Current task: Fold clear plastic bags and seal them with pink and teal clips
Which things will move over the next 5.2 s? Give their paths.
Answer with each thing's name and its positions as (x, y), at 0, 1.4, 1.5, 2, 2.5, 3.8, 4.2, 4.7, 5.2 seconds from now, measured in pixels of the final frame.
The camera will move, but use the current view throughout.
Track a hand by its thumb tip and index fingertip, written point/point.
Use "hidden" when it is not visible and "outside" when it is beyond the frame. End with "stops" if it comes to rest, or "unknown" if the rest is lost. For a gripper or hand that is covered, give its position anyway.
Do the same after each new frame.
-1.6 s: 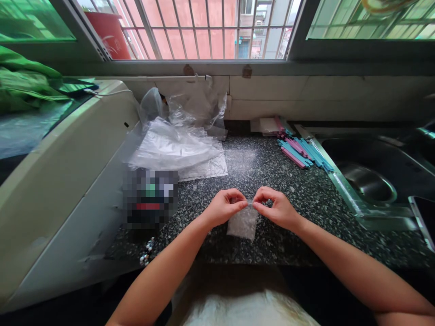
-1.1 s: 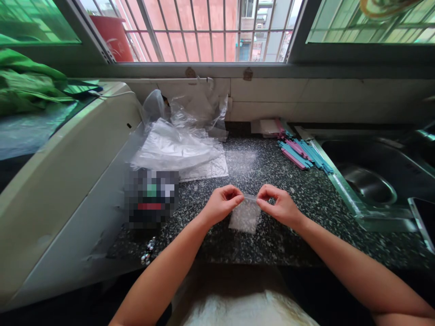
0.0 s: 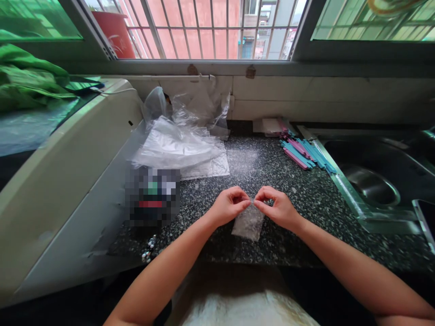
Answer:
small folded clear plastic bag: (249, 221) (242, 202) (243, 202) (240, 203) (237, 202) (231, 198) (231, 197) (231, 197) (238, 207)
pink sealing clip: (298, 149) (298, 149) (298, 149) (297, 145) (296, 144) (261, 192) (257, 194) (258, 191) (241, 186)
left hand: (251, 202)/(248, 205) (244, 193)/(244, 195) (244, 193)/(245, 195) (243, 191)/(242, 197) (240, 190)/(243, 194) (233, 184)/(236, 188) (233, 183)/(235, 187) (232, 182)/(235, 186) (242, 192)/(245, 194)
right hand: (255, 200)/(258, 206) (275, 171)/(275, 175) (288, 157)/(288, 161) (301, 150)/(304, 151) (300, 149)/(304, 150) (273, 191)/(274, 192) (268, 198)/(269, 198) (271, 194)/(274, 195) (252, 192)/(254, 193)

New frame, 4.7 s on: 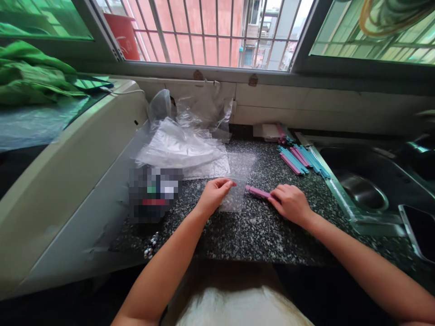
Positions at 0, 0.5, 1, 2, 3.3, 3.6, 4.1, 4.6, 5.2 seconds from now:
small folded clear plastic bag: (233, 197) (239, 207) (240, 210) (241, 213) (243, 214) (242, 211) (243, 210) (238, 207) (234, 205)
pink sealing clip: (259, 192) (244, 186) (246, 191) (247, 191) (246, 191) (247, 190) (248, 190) (248, 188) (260, 188)
left hand: (234, 183)/(237, 187) (244, 193)/(246, 194) (232, 177)/(238, 200) (233, 180)/(244, 200) (232, 182)/(243, 201) (233, 179)/(245, 200) (233, 179)/(245, 198) (229, 177)/(241, 195) (222, 174)/(229, 188)
right hand: (270, 195)/(272, 197) (253, 193)/(255, 194) (254, 197)/(257, 199) (257, 197)/(257, 197) (258, 197)/(258, 196) (258, 196)/(256, 196) (259, 196)/(259, 194) (263, 193)/(262, 193) (269, 192)/(269, 191)

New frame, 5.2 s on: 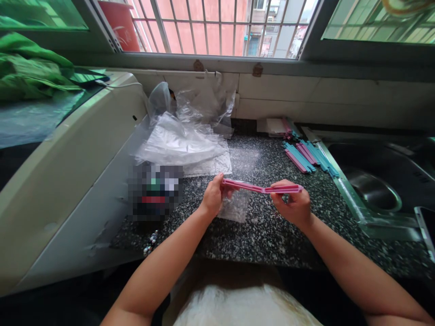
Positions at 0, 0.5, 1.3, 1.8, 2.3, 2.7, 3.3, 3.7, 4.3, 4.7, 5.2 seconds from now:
small folded clear plastic bag: (235, 205) (233, 203) (235, 203) (239, 200) (239, 198) (240, 199) (243, 199) (244, 199) (244, 199) (246, 193) (247, 190)
pink sealing clip: (262, 189) (264, 188) (263, 188) (262, 186) (260, 189) (260, 189) (250, 186) (244, 187) (244, 187) (247, 185) (248, 184)
left hand: (222, 172)/(230, 186) (220, 171)/(231, 188) (238, 182)/(242, 189) (243, 187)/(244, 188) (242, 183)/(241, 188) (241, 184)/(236, 191) (242, 184)/(236, 190) (243, 187)/(241, 187) (246, 188)/(242, 191) (242, 185)/(240, 185) (243, 183)/(240, 185)
right hand: (272, 192)/(272, 192) (274, 191)/(273, 189) (264, 191)/(263, 190) (263, 190)/(263, 189) (261, 193)/(260, 193) (261, 193)/(260, 192) (266, 192)/(264, 186) (264, 193)/(263, 190) (260, 194)/(257, 190) (262, 190)/(260, 187) (263, 191)/(260, 187)

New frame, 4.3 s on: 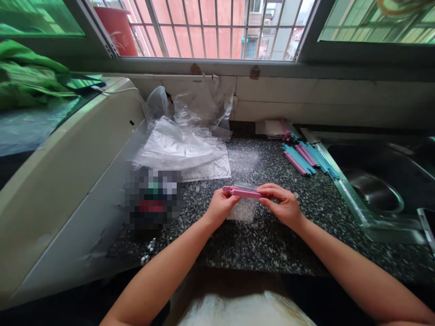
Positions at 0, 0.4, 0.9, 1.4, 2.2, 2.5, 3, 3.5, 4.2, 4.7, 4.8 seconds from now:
small folded clear plastic bag: (244, 205) (246, 198) (246, 195) (248, 195) (252, 193) (254, 192) (246, 200) (242, 193) (250, 190) (272, 138) (276, 131)
pink sealing clip: (243, 192) (246, 189) (248, 189) (249, 189) (252, 188) (255, 182) (247, 191) (242, 184) (251, 179) (280, 135) (284, 129)
left hand: (245, 193)/(241, 196) (241, 190)/(239, 190) (242, 188)/(239, 190) (243, 190)/(241, 193) (249, 196)/(243, 199) (250, 200)/(245, 208) (242, 191)/(238, 192) (236, 184)/(233, 187) (251, 194)/(245, 196) (270, 145)/(263, 137) (275, 141)/(267, 129)
right hand: (260, 198)/(257, 194) (262, 195)/(259, 192) (262, 196)/(260, 192) (264, 195)/(263, 193) (265, 193)/(265, 190) (270, 189)/(269, 188) (257, 199)/(258, 194) (255, 202)/(256, 205) (264, 190)/(267, 192) (283, 145)/(285, 147) (285, 137)/(287, 139)

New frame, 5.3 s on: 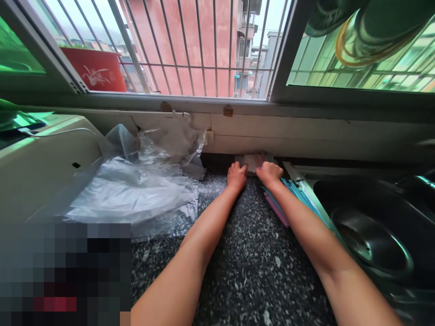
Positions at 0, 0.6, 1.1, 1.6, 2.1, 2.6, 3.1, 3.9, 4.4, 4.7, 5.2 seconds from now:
clear plastic bag: (136, 195) (136, 195) (146, 196) (140, 195) (157, 209) (205, 291) (198, 301) outside outside outside (190, 320)
left hand: (246, 171)/(247, 166) (237, 204)/(237, 205) (109, 194)/(116, 189) (88, 191)/(92, 195) (74, 243)/(78, 247) outside outside outside outside outside outside
right hand: (258, 168)/(264, 168) (237, 177)/(240, 178) (184, 190)/(187, 194) (171, 192)/(176, 196) (205, 215)/(211, 217) (257, 294)/(258, 295) (235, 260)/(238, 260) outside/(228, 325) outside outside outside

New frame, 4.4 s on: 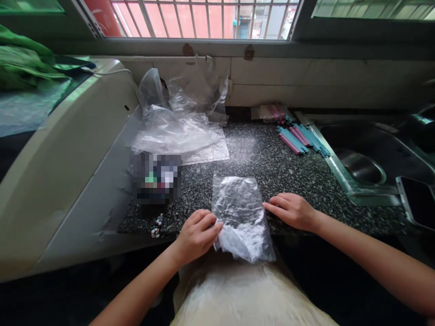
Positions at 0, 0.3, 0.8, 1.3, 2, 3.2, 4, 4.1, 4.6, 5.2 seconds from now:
clear plastic bag: (241, 218) (240, 206) (236, 195) (234, 192) (232, 193) (237, 218) (231, 201) (230, 201) (229, 201) (244, 189)
left hand: (216, 229)/(223, 227) (219, 212)/(217, 224) (221, 210)/(218, 209) (217, 203)/(214, 213) (222, 213)/(220, 203) (217, 224)/(224, 223) (215, 215)/(214, 221) (215, 215)/(214, 222) (218, 218)/(214, 207) (236, 189)/(236, 191)
right hand: (274, 208)/(262, 207) (265, 216)/(256, 205) (262, 201)/(263, 207) (258, 198)/(262, 202) (261, 203)/(263, 207) (255, 210)/(247, 211) (249, 200)/(251, 200) (248, 206)/(247, 203) (242, 209)/(242, 211) (246, 187)/(248, 186)

